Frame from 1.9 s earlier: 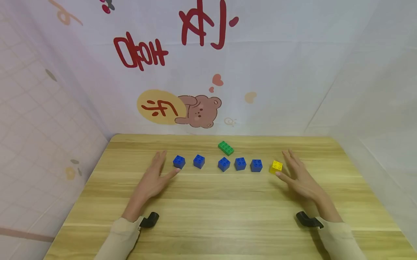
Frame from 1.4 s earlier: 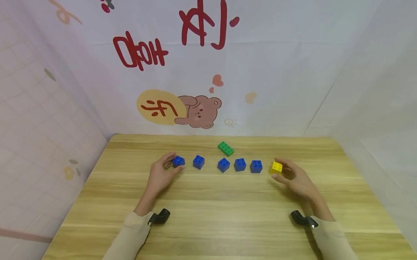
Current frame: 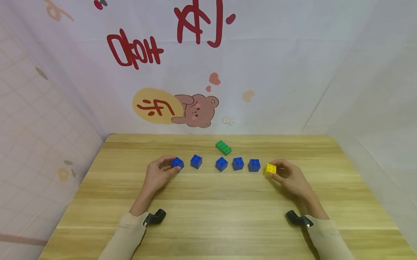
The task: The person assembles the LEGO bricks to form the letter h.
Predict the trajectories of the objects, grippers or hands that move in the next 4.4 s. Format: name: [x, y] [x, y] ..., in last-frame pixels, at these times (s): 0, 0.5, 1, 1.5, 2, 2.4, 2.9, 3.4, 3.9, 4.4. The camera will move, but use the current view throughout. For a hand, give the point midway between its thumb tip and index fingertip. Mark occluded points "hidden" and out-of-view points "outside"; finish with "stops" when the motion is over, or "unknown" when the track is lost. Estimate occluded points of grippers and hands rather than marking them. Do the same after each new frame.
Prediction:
yellow square brick: [270, 170] [269, 171] [267, 173] [264, 174] [262, 175] [259, 176] [256, 178] [252, 180] [247, 182] [242, 183]
blue square brick: [177, 164] [179, 165] [182, 166] [184, 168] [186, 169] [187, 170] [190, 171] [192, 173] [195, 174] [200, 176]
right hand: [271, 171] [269, 172] [267, 174] [264, 175] [262, 176] [260, 177] [256, 179] [253, 182] [247, 185] [241, 186]

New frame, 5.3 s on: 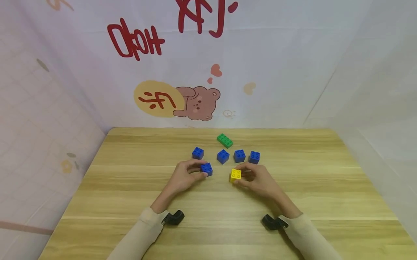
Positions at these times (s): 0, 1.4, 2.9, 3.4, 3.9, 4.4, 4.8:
yellow square brick: [236, 176] [231, 168] [223, 167] stops
blue square brick: [207, 169] [219, 173] [223, 177] stops
left hand: [207, 171] [219, 174] stops
right hand: [235, 178] [230, 170] [221, 168] stops

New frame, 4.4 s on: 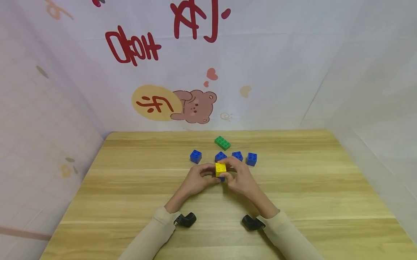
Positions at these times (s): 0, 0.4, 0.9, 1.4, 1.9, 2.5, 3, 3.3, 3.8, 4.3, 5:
blue square brick: [195, 157] [195, 157] [195, 157] [195, 157] [195, 157] [196, 157] [196, 159] [196, 160] [196, 162] [197, 166] [198, 170]
blue square brick: [251, 159] [251, 159] [251, 159] [251, 159] [251, 159] [252, 159] [252, 159] [251, 160] [250, 163] [246, 170] [241, 174]
left hand: [220, 175] [219, 175] [218, 170] [204, 156] [197, 154] [196, 156] [197, 159] [197, 159] [197, 162] [197, 167] [199, 171]
right hand: [219, 170] [219, 170] [221, 165] [237, 155] [247, 153] [251, 157] [250, 160] [250, 161] [248, 165] [245, 171] [239, 177]

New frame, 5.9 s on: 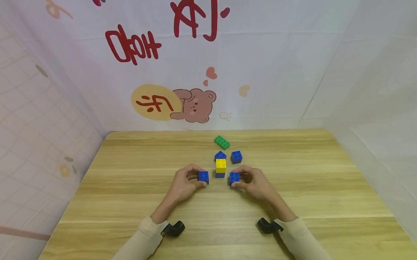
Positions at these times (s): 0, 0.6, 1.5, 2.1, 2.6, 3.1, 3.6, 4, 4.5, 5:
blue square brick: [203, 177] [207, 182] [220, 182] [227, 181] [231, 181] stops
blue square brick: [234, 178] [230, 185] [230, 186] [233, 187] hidden hidden hidden hidden hidden hidden
left hand: [205, 179] [209, 184] [221, 185] [230, 183] [234, 183] [234, 183] [234, 184] stops
right hand: [232, 181] [228, 187] [228, 189] stops

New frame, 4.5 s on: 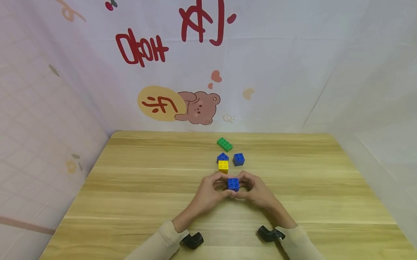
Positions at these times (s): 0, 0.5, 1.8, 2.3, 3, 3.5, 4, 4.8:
blue square brick: [233, 184] [234, 185] [238, 176] [238, 172] [238, 166] stops
blue square brick: hidden hidden [236, 184] [236, 179] [236, 175] stops
left hand: [235, 187] [234, 188] [209, 165] [207, 159] [211, 147] [217, 141] [221, 139] [225, 143]
right hand: [233, 191] [233, 192] [237, 183] [237, 178] [238, 172] stops

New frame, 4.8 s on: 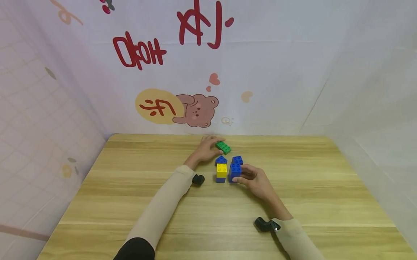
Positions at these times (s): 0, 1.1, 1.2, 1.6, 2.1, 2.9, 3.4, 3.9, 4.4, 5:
green rectangular brick: [223, 147] [218, 149] [218, 149] [217, 149] [213, 147] [213, 149] [215, 153] [220, 157] [225, 159] [228, 164]
left hand: [224, 146] [217, 149] [217, 149] [216, 149] [213, 149] [211, 150] [214, 154] [220, 158] [225, 160] [228, 165]

